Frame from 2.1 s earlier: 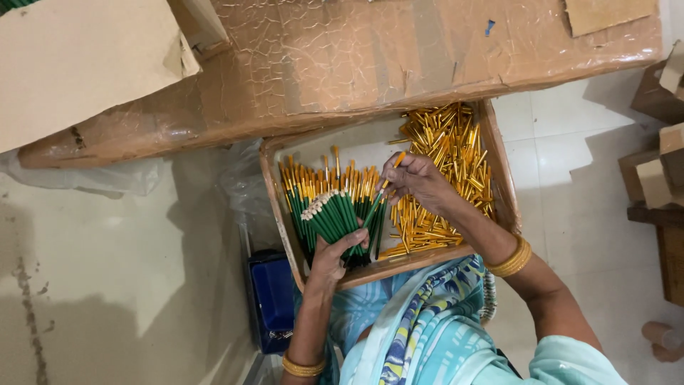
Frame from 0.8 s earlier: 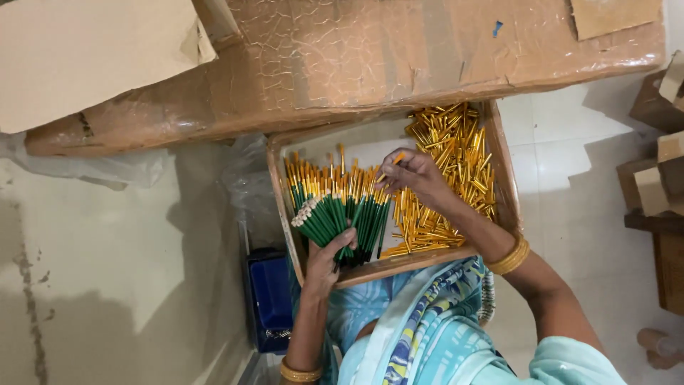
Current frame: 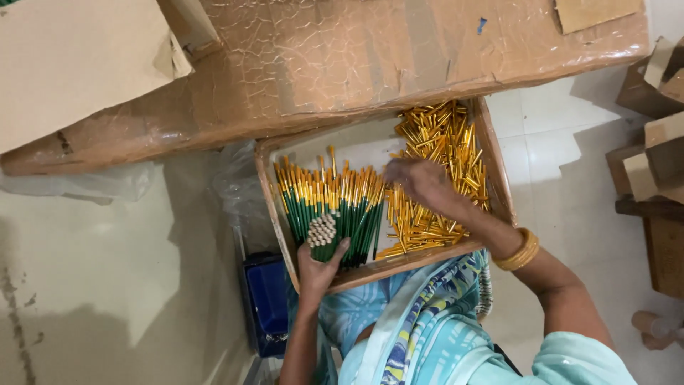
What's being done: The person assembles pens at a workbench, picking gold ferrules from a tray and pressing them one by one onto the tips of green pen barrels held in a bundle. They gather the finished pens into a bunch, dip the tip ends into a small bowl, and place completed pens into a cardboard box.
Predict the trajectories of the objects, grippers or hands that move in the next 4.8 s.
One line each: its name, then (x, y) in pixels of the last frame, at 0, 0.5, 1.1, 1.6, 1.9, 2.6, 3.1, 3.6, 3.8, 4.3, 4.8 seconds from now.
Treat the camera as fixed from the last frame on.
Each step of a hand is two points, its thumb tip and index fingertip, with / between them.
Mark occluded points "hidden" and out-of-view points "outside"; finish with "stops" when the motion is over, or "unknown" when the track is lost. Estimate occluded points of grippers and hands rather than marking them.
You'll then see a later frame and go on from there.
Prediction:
bundle of green barrels: (324, 237) (322, 234) (325, 217) (335, 219) (330, 231) (333, 218) (336, 233) (324, 222) (327, 221) (335, 221) (330, 240)
gold ferrule: hidden hidden (400, 151) (388, 180) hidden hidden hidden hidden hidden hidden hidden
gold ferrule: hidden hidden hidden hidden hidden hidden hidden (383, 168) (392, 174) (391, 182) hidden
left hand: (347, 242)/(341, 237) (345, 247)/(339, 241) (349, 230)/(345, 218) (363, 230)/(358, 221) (351, 240)/(341, 231) (359, 229)/(356, 219) (356, 237)/(346, 229) (351, 230)/(348, 220) (354, 229)/(353, 221) (363, 232)/(361, 223) (351, 246)/(342, 240)
right hand: (397, 173)/(391, 170) (412, 136)/(416, 135) (391, 155)/(393, 152) (387, 181)/(385, 185) (385, 159)/(394, 160) (388, 174)/(386, 176) (377, 167)/(387, 164) (381, 166)/(380, 172) (388, 171)/(387, 174) (388, 182)/(386, 184) (402, 168)/(412, 160)

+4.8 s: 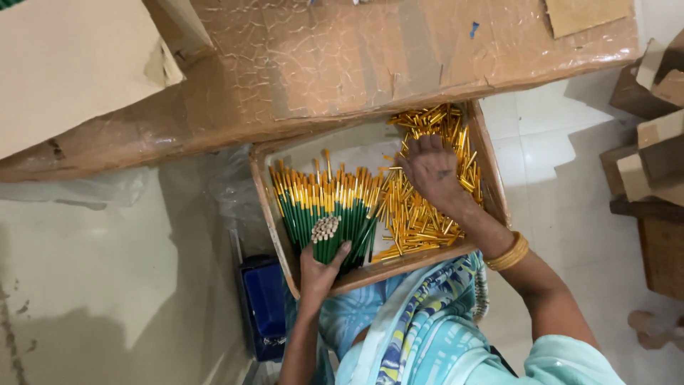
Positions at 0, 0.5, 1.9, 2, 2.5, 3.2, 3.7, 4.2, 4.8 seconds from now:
bundle of green barrels: (326, 238) (324, 229) (319, 238) (315, 236) (327, 216) (342, 235) (332, 235) (335, 214) (332, 235)
left hand: (348, 244)/(339, 238) (344, 239)/(341, 235) (338, 244)/(331, 236) (337, 241)/(331, 232) (352, 224)/(350, 216) (359, 236)/(349, 225) (356, 244)/(349, 232) (360, 227)/(360, 219) (352, 239)/(341, 229)
right hand: (396, 165)/(405, 157) (407, 149)/(399, 136) (392, 153)/(385, 137) (392, 148)/(380, 136) (382, 167)/(373, 169) (371, 167)/(383, 168) (384, 156)/(387, 156) (393, 169)/(389, 175) (390, 184)/(394, 183)

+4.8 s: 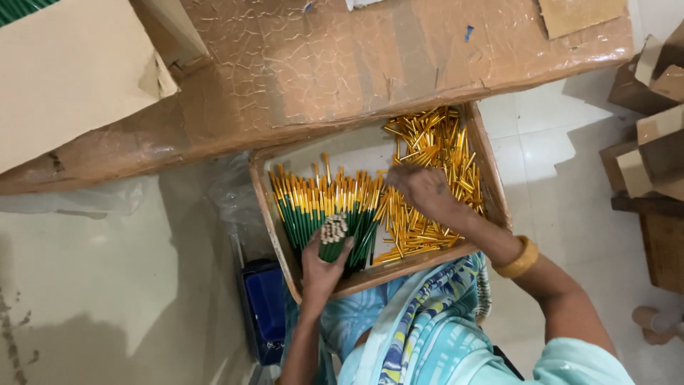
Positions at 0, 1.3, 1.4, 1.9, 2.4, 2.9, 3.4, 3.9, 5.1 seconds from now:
bundle of green barrels: (332, 237) (334, 229) (335, 233) (310, 233) (323, 224) (320, 238) (320, 222) (340, 236) (332, 227)
gold ferrule: hidden (356, 150) (356, 150) (354, 158) (369, 182) hidden hidden hidden hidden
gold ferrule: hidden hidden hidden hidden hidden hidden (373, 175) (372, 194) hidden
left hand: (352, 241)/(341, 231) (356, 228)/(351, 222) (350, 229)/(339, 222) (336, 238)/(333, 228) (350, 231)/(347, 222) (340, 245)/(336, 241) (344, 230)/(344, 222) (356, 237)/(346, 228) (360, 230)/(354, 221)
right hand: (388, 186)/(392, 184) (369, 193)/(369, 198) (359, 188)/(366, 191) (357, 168)/(357, 164) (367, 185)/(366, 185) (392, 143)/(388, 142) (371, 172)/(367, 176) (372, 197)/(371, 202) (374, 183)/(373, 189)

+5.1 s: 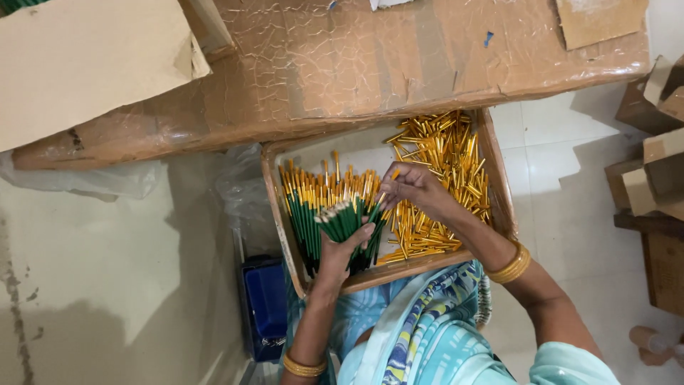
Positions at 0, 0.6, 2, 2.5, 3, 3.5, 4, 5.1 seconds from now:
bundle of green barrels: (342, 224) (345, 236) (328, 234) (366, 231) (338, 223) (347, 235) (325, 235) (356, 234)
gold ferrule: hidden hidden hidden hidden (393, 178) (389, 191) hidden hidden
left hand: (369, 228)/(364, 219) (357, 241)/(340, 231) (348, 238)/(344, 236) (370, 246)/(361, 228) (362, 229)/(362, 220) (369, 236)/(363, 229) (347, 239)/(339, 226) (363, 239)/(356, 225)
right hand: (387, 182)/(385, 187) (400, 150)/(391, 135) (405, 188)/(393, 177) (412, 168)/(404, 162) (395, 175)/(391, 180) (386, 192)/(385, 198) (388, 149)/(392, 136) (381, 192)/(381, 199)

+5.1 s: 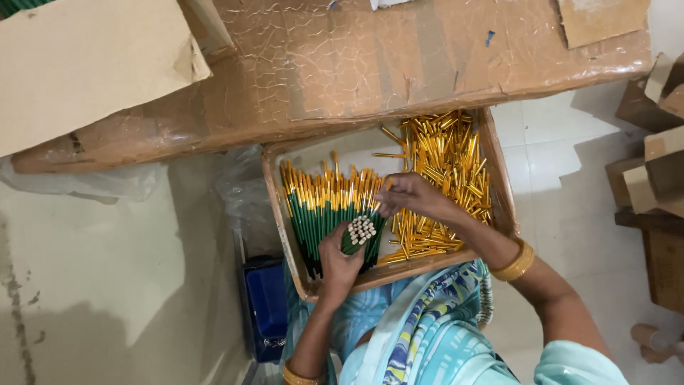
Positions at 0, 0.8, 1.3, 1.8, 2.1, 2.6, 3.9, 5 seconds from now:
bundle of green barrels: (357, 235) (333, 227) (343, 238) (324, 226) (334, 225) (347, 233) (370, 231) (340, 232)
gold ferrule: (389, 155) (387, 181) hidden hidden hidden hidden hidden hidden
gold ferrule: (391, 135) (391, 135) (391, 135) (385, 159) (388, 183) (378, 191) hidden hidden
left hand: (363, 240)/(356, 226) (358, 233)/(359, 223) (356, 234)/(348, 227) (348, 233)/(348, 223) (359, 231)/(361, 223) (358, 236)/(352, 220) (373, 241)/(362, 220) (356, 237)/(353, 231)
right hand: (381, 193)/(381, 200) (387, 179)/(384, 184) (375, 177)/(382, 178) (377, 167)/(376, 167) (386, 182)/(383, 185) (385, 185)/(380, 191) (414, 170)/(399, 158) (405, 171)/(398, 164)

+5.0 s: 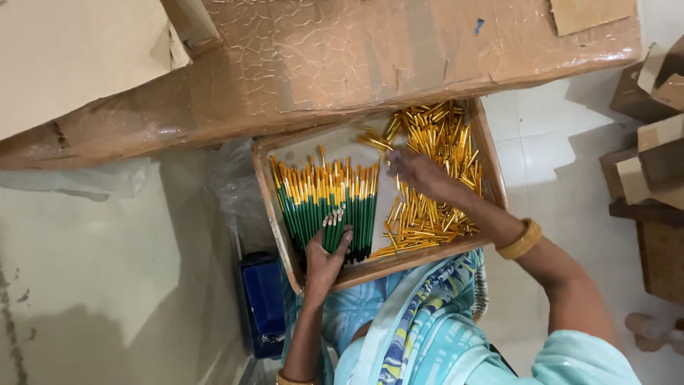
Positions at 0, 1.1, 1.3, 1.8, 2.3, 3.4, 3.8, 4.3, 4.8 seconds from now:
bundle of green barrels: (333, 229) (352, 232) (332, 236) (326, 225) (331, 225) (321, 222) (327, 224) (342, 229) (327, 234)
gold ferrule: hidden (359, 151) (356, 151) (374, 175) (383, 184) hidden hidden hidden hidden
gold ferrule: hidden hidden hidden hidden hidden (374, 169) (380, 181) (378, 193) hidden
right hand: (397, 166)/(391, 159) (378, 189)/(383, 195) (364, 172)/(365, 162) (377, 175)/(373, 176) (383, 184)/(383, 184) (372, 173)/(370, 171) (377, 184)/(377, 184) (373, 196)/(375, 198) (377, 165)/(372, 156)

